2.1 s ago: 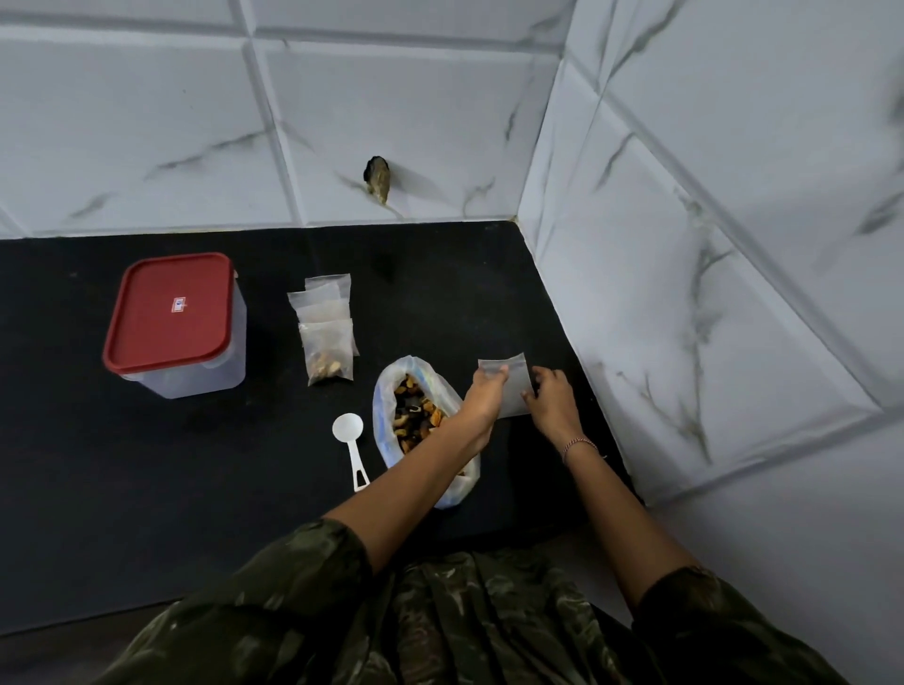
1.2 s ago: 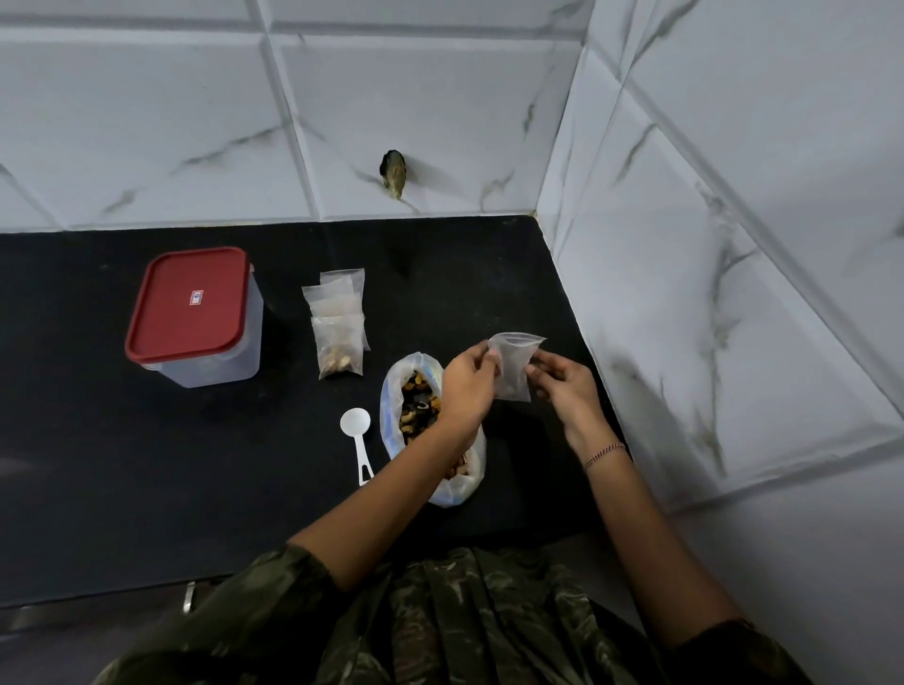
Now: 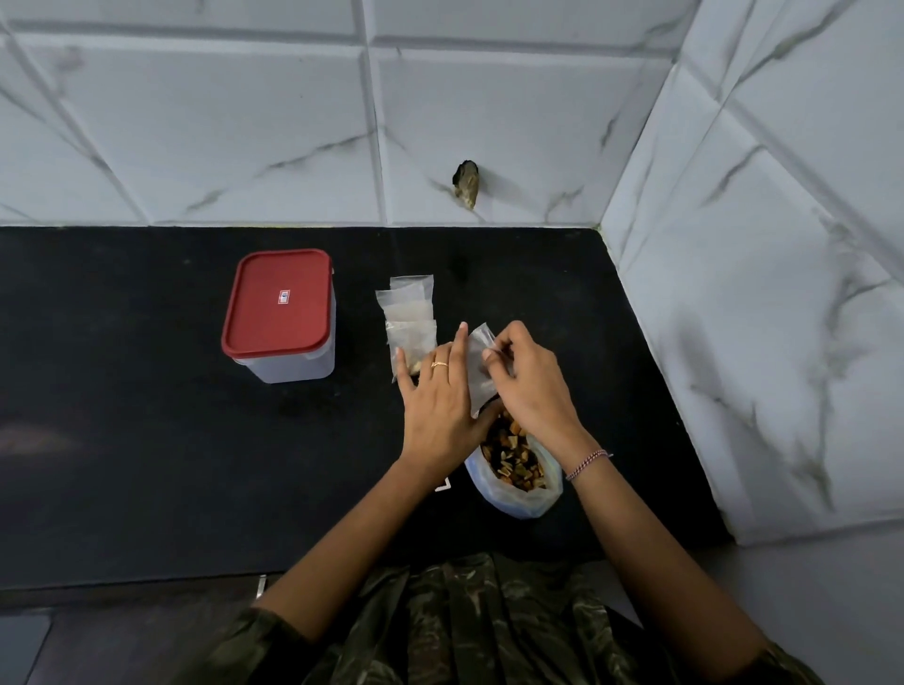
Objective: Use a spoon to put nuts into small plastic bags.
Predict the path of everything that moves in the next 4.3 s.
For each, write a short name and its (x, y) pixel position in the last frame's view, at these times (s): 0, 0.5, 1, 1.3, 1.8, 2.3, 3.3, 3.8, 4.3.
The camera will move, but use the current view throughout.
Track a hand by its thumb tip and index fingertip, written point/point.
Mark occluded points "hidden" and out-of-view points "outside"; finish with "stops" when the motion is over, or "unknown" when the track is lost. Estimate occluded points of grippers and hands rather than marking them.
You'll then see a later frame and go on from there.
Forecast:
small clear zip bag: (480, 367) (460, 384) (442, 386) (442, 387) (430, 392) (402, 411) (408, 450) (430, 467) (443, 475)
white plastic measuring spoon: (442, 483) (442, 483) (442, 483) (442, 483) (442, 483) (442, 483) (523, 420) (517, 412) (527, 424)
left hand: (504, 395)/(455, 326) (476, 394)/(456, 379) (464, 398)/(444, 374) (473, 402)/(444, 367) (468, 399)/(443, 367) (445, 413)/(419, 386) (447, 456)/(427, 427) (464, 476)/(446, 446) (478, 487)/(461, 459)
right hand: (486, 353)/(490, 351) (446, 363)/(445, 380) (449, 356)/(440, 355) (449, 387)/(443, 377) (429, 394)/(425, 361) (441, 452)/(463, 445) (534, 426)/(533, 416) (537, 438)/(524, 420) (543, 433)/(526, 412)

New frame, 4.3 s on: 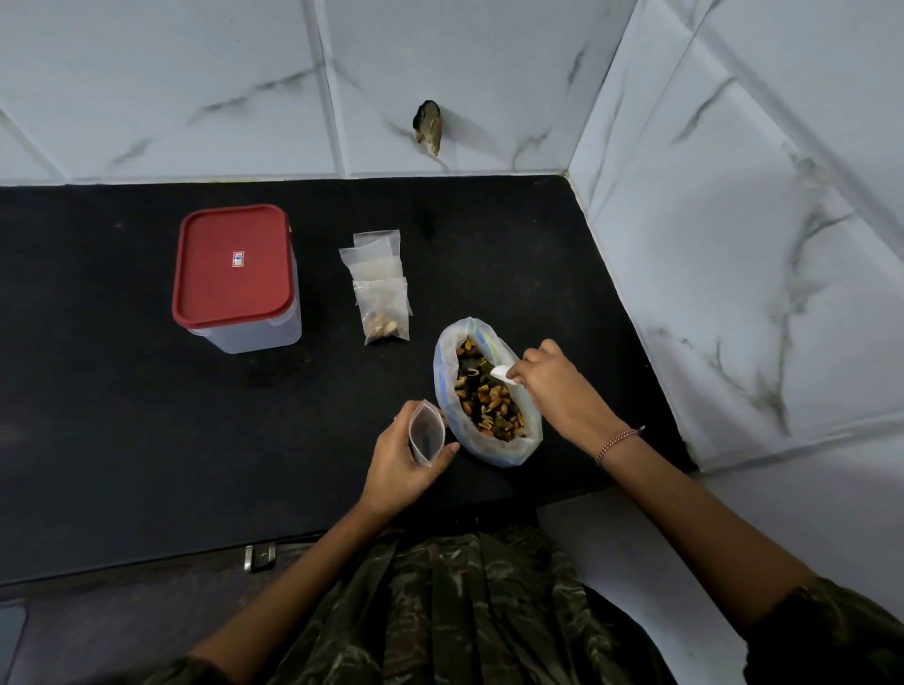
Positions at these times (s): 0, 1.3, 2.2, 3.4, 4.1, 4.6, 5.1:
small clear zip bag: (427, 432) (428, 426) (407, 372) (426, 406) (446, 428) (449, 432) (434, 405)
white plastic measuring spoon: (507, 376) (503, 381) (437, 348) (519, 402) (507, 408) (503, 409) (526, 389)
left hand: (462, 441)/(443, 415) (461, 437)/(447, 411) (438, 380)/(409, 355) (450, 420)/(427, 390) (465, 443)/(449, 416) (471, 447)/(455, 426) (460, 419)/(436, 391)
right hand: (522, 384)/(504, 365) (514, 375)/(507, 377) (461, 347)/(454, 347) (531, 394)/(527, 390) (518, 389)/(522, 400) (511, 395)/(512, 416) (541, 387)/(530, 389)

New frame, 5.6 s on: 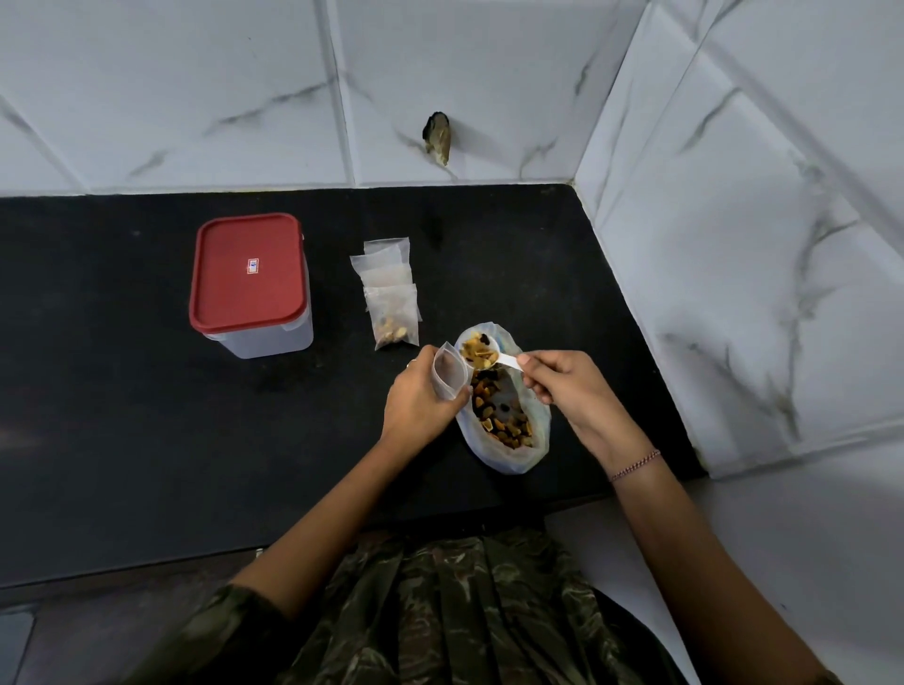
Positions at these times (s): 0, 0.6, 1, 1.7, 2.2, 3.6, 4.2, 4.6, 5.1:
small clear zip bag: (451, 371) (439, 367) (437, 359) (445, 373) (444, 374) (451, 413) (455, 413) (462, 420) (460, 422)
white plastic measuring spoon: (504, 360) (455, 364) (475, 345) (471, 368) (499, 356) (513, 404) (505, 406) (510, 400) (502, 399)
left hand: (470, 386)/(450, 354) (468, 372)/(444, 356) (462, 370)/(441, 348) (475, 381)/(453, 355) (467, 386)/(452, 361) (470, 423)/(453, 409) (473, 426)/(463, 399) (478, 435)/(470, 409) (476, 437)/(465, 405)
right hand: (518, 356)/(506, 365) (468, 365)/(463, 359) (489, 351)/(481, 340) (496, 392)/(482, 363) (515, 365)/(505, 355) (524, 390)/(516, 391) (515, 396)/(504, 393) (524, 396)/(514, 406) (515, 393)/(507, 386)

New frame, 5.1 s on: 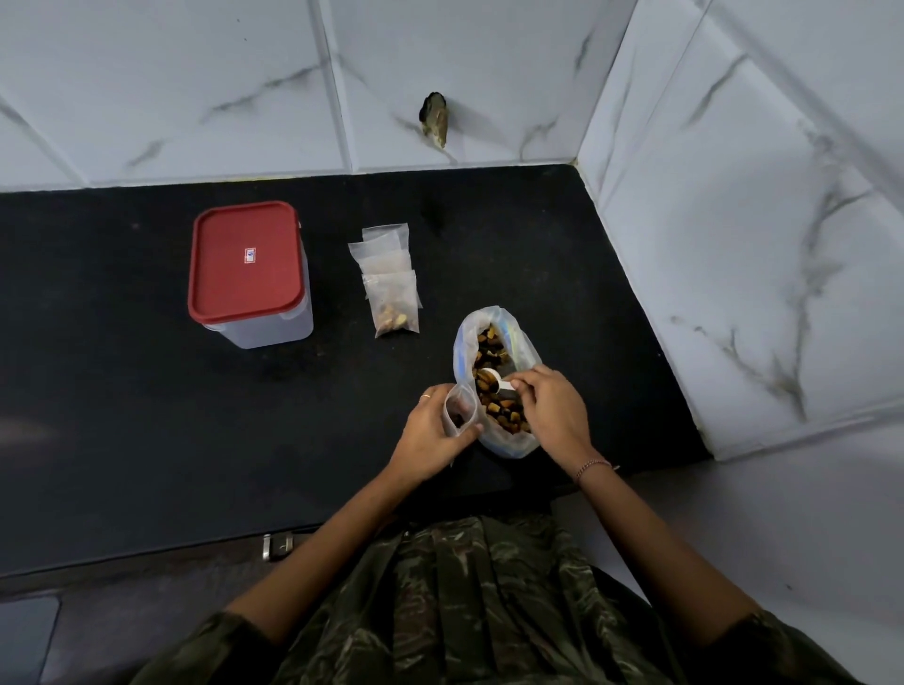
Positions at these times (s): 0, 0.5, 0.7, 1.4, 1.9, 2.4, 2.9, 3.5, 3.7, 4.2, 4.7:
small clear zip bag: (460, 408) (458, 406) (450, 398) (435, 360) (433, 355) (424, 353) (389, 367) (374, 372) (373, 367) (395, 347) (411, 344)
white plastic measuring spoon: (503, 384) (515, 378) (522, 371) (464, 356) (463, 347) (458, 349) (453, 367) (424, 400) stops
left hand: (477, 423)/(465, 391) (479, 420)/(462, 398) (473, 410)/(451, 396) (465, 362)/(435, 347) (464, 359)/(432, 345) (459, 355)/(426, 330) (420, 371)/(389, 356) (409, 379)/(373, 360) (411, 372)/(375, 354) (447, 362)/(390, 328) (385, 324)/(401, 329)
right hand: (516, 379)/(508, 371) (534, 371)/(526, 369) (542, 368)/(532, 364) (479, 356)/(472, 345) (477, 356)/(472, 340) (472, 355)/(468, 345) (457, 375)/(460, 372) (428, 404)/(426, 405) (428, 393)/(427, 370) (408, 371)/(400, 348) (416, 350)/(402, 342)

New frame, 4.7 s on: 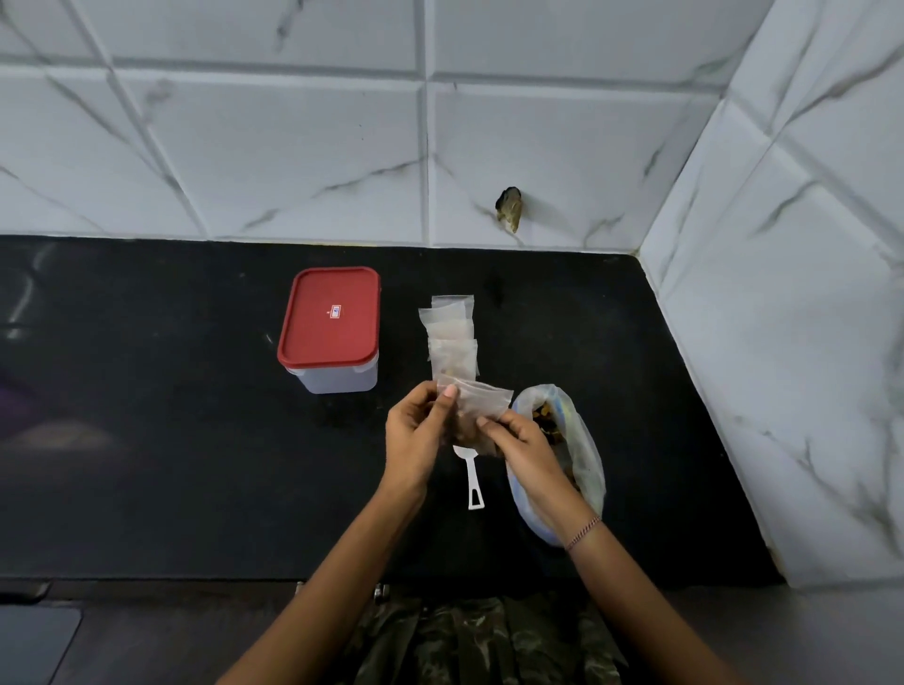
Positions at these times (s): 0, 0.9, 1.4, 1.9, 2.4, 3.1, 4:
small clear zip bag: (473, 411) (468, 397) (473, 392) (458, 406) (461, 374) (458, 381) (453, 381)
left hand: (452, 390)/(465, 396) (450, 375)/(465, 393) (439, 365)/(459, 384) (416, 373)/(439, 386) (442, 390)/(440, 388) (440, 387)/(418, 360) (456, 381)/(444, 347)
right hand: (476, 418)/(464, 408) (478, 379)/(471, 374) (504, 371)/(480, 383) (475, 390)/(462, 398) (461, 393)/(464, 380) (478, 391)/(487, 358) (466, 387)/(459, 347)

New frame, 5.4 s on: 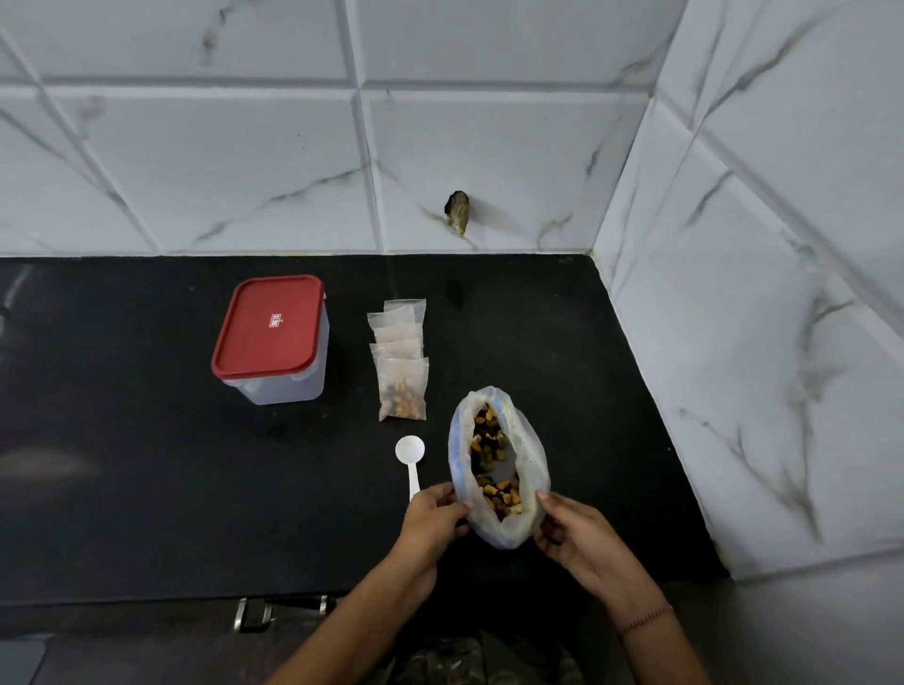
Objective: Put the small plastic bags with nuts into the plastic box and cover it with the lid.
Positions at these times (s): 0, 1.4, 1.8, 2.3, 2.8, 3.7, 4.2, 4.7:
large plastic bag of mixed nuts: (499, 466) (500, 459) (500, 459) (505, 467) (508, 464) (496, 455) (507, 461) (503, 448)
left hand: (467, 510)/(480, 495) (467, 487)/(483, 477) (477, 487)/(483, 476) (478, 490)/(464, 471) (449, 440)/(460, 452) (463, 401)/(455, 395) (489, 381)/(492, 382) (494, 369)/(492, 349)
right hand: (534, 497)/(523, 498) (545, 476)/(534, 473) (533, 488)/(523, 481) (538, 488)/(547, 482) (562, 429)/(543, 445) (521, 406)/(520, 400) (504, 361)/(492, 388) (496, 370)/(494, 356)

